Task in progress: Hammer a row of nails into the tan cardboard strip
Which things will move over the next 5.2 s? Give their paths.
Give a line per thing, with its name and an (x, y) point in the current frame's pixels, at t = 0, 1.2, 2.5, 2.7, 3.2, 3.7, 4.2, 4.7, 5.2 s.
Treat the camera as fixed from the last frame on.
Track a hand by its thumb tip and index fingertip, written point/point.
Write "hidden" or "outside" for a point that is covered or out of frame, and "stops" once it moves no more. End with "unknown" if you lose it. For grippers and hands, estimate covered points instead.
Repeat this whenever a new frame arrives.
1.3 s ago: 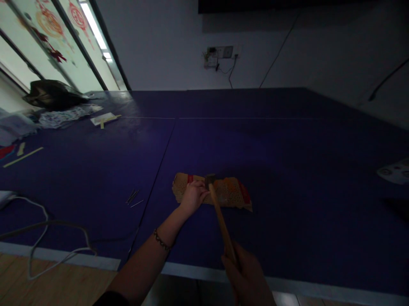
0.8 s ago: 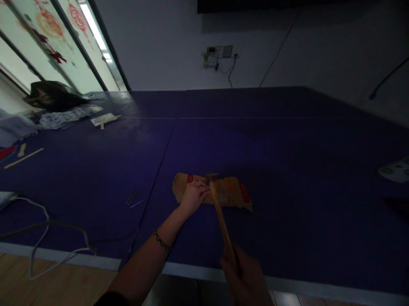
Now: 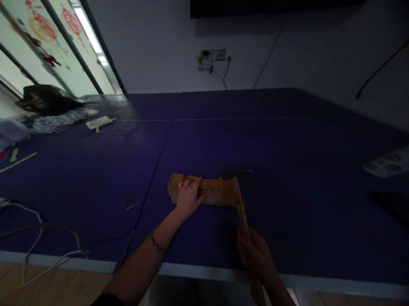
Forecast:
wooden-handled hammer: (243, 221) (241, 221) (237, 220) (237, 221) (237, 221) (238, 220) (214, 221) (213, 222) (211, 222)
thin steel nail: (132, 207) hidden (204, 189) (204, 189) (203, 189) (203, 189) hidden hidden hidden
left hand: (205, 195)/(203, 179) (139, 202)/(142, 202) (202, 191)/(204, 192) (203, 191)/(204, 192) (202, 191)/(203, 191) (202, 192)/(203, 192) (202, 191)/(202, 194) stops
right hand: (236, 233)/(237, 238) (234, 234)/(234, 238) (231, 234)/(232, 241) (232, 235)/(232, 241) (233, 235)/(233, 243) (233, 234)/(233, 241) (217, 256)/(216, 253) (213, 260)/(212, 259) (211, 259)/(212, 258)

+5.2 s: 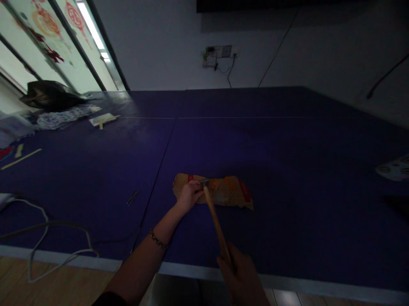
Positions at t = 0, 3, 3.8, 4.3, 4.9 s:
wooden-handled hammer: (216, 223) (248, 221) (247, 222) (248, 218) (244, 214)
right hand: (217, 260)/(217, 259) (239, 230)/(241, 235) (239, 230)/(241, 235) stops

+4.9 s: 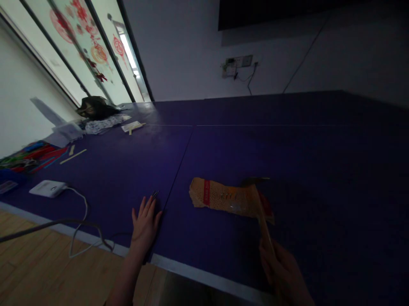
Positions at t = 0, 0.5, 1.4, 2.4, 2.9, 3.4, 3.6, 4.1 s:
thin steel nail: hidden hidden (165, 215) (166, 212) (190, 193) (216, 191) (217, 195) (218, 196)
left hand: (159, 212)/(158, 201) (160, 212)/(159, 204) (158, 213)/(161, 205) (162, 218)/(168, 214) (189, 198)/(192, 188) (215, 192)/(216, 191) (217, 197)/(217, 196) (218, 197)/(219, 197)

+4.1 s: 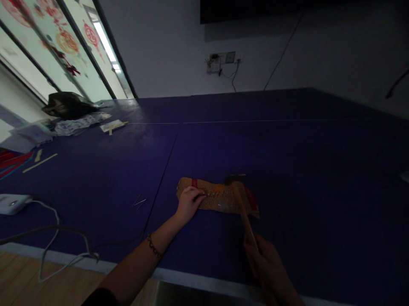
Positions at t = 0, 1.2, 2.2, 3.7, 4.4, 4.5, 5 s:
wooden-handled hammer: (248, 227) (250, 229) (216, 229) (216, 229) (255, 229) (252, 229) (252, 228)
left hand: (205, 196)/(206, 196) (206, 197)/(206, 196) (205, 196)/(205, 198) (205, 196)/(204, 199) (206, 198)/(206, 192) (206, 199)/(205, 189) (172, 215)/(170, 199)
right hand: (244, 242)/(242, 248) (246, 262)/(243, 255) (218, 268)/(217, 268) (220, 267)/(219, 266) (248, 240)/(247, 244) (246, 240)/(245, 246) (245, 242)/(245, 247)

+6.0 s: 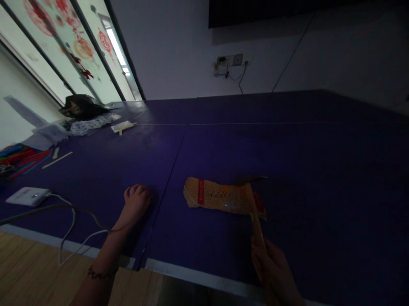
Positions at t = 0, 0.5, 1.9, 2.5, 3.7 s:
wooden-handled hammer: (257, 229) (256, 228) (254, 228) (255, 229) (220, 226)
thin steel nail: (173, 196) (187, 194) (207, 193) (208, 195) hidden
left hand: (149, 197)/(151, 198) (187, 195)/(187, 190) (206, 195)/(207, 195) (207, 197)/(209, 196) (208, 197)/(209, 199)
right hand: (251, 242)/(250, 248) (249, 242)/(249, 248) (248, 244)/(248, 251) (249, 255)/(248, 255) (223, 264)/(221, 262)

